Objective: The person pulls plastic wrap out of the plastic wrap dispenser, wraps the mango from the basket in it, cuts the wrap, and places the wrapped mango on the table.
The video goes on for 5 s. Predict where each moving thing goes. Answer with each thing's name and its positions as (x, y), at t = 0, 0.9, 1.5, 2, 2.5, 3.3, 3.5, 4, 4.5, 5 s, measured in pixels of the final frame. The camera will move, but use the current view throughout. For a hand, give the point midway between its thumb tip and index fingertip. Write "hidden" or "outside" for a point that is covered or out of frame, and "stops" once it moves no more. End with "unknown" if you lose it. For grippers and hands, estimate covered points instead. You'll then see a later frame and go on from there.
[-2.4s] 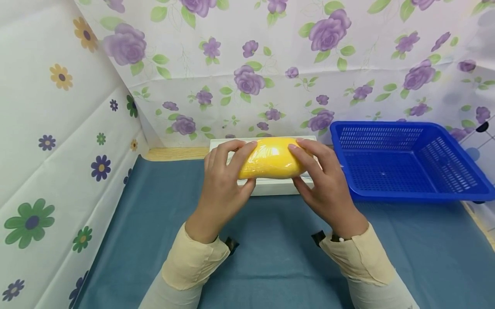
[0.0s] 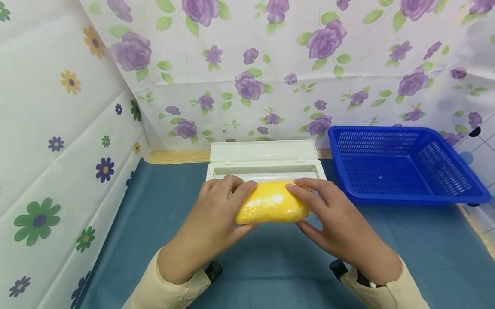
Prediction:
yellow mango: (271, 202) (269, 229) (269, 230) (274, 224) (273, 220) (269, 215) (269, 214) (270, 209) (269, 203) (268, 201)
clear plastic wrap sheet: (271, 197) (269, 219) (267, 210) (270, 205) (271, 203) (269, 202) (269, 202) (270, 201) (269, 198) (268, 196)
left hand: (253, 204) (252, 234) (251, 234) (268, 226) (264, 219) (262, 213) (262, 211) (258, 208) (258, 204) (257, 200)
right hand: (289, 204) (280, 226) (275, 228) (276, 220) (276, 217) (268, 214) (269, 212) (272, 206) (272, 205) (274, 202)

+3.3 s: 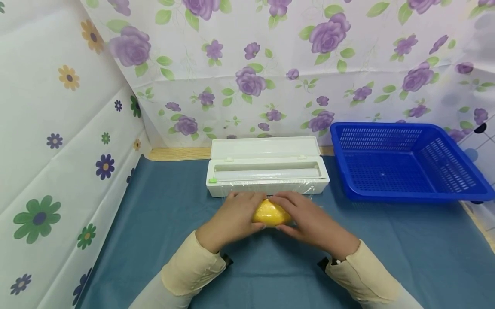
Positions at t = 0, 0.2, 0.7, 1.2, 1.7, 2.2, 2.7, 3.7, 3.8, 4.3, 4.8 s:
yellow mango: (271, 213) (270, 212) (272, 207) (270, 201) (269, 198) (268, 198) stops
left hand: (263, 211) (263, 209) (259, 205) (259, 202) (258, 198) (254, 199) (253, 198) (252, 195) (252, 195) (250, 191) (240, 182)
right hand: (269, 211) (270, 210) (273, 204) (273, 203) (276, 199) (275, 199) (275, 199) (275, 198) stops

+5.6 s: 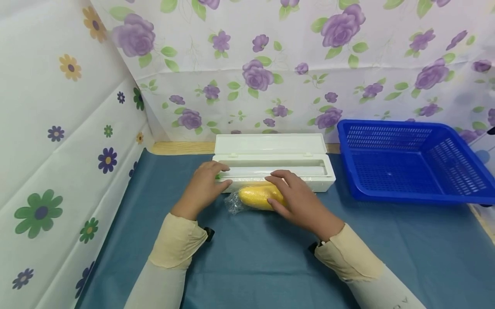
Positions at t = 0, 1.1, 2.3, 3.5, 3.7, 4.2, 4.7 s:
clear plastic wrap sheet: (257, 196) (233, 204) stops
left hand: (229, 175) (224, 177) stops
right hand: (263, 189) (234, 187) (217, 180) stops

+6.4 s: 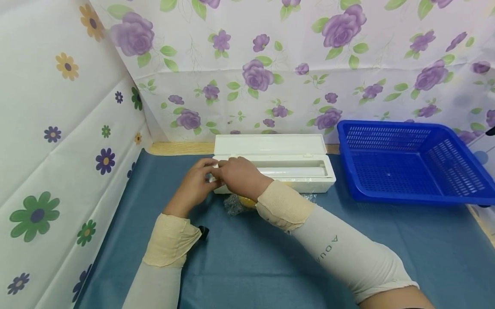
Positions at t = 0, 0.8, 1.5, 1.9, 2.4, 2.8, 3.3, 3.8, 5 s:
right hand: (215, 178) (217, 178) (217, 176) (218, 176) (220, 176) (223, 177) (226, 178) (228, 178) (231, 178)

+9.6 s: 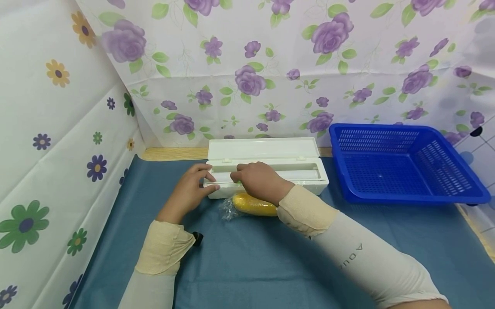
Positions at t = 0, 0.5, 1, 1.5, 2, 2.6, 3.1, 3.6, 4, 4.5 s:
green slide cutter: (238, 182) (240, 182) (241, 182) (244, 182) (246, 182) (248, 182) (250, 181) (252, 181) stops
right hand: (237, 181) (238, 181) (240, 182) (242, 181) (243, 181) (246, 180) (248, 180) (250, 179) stops

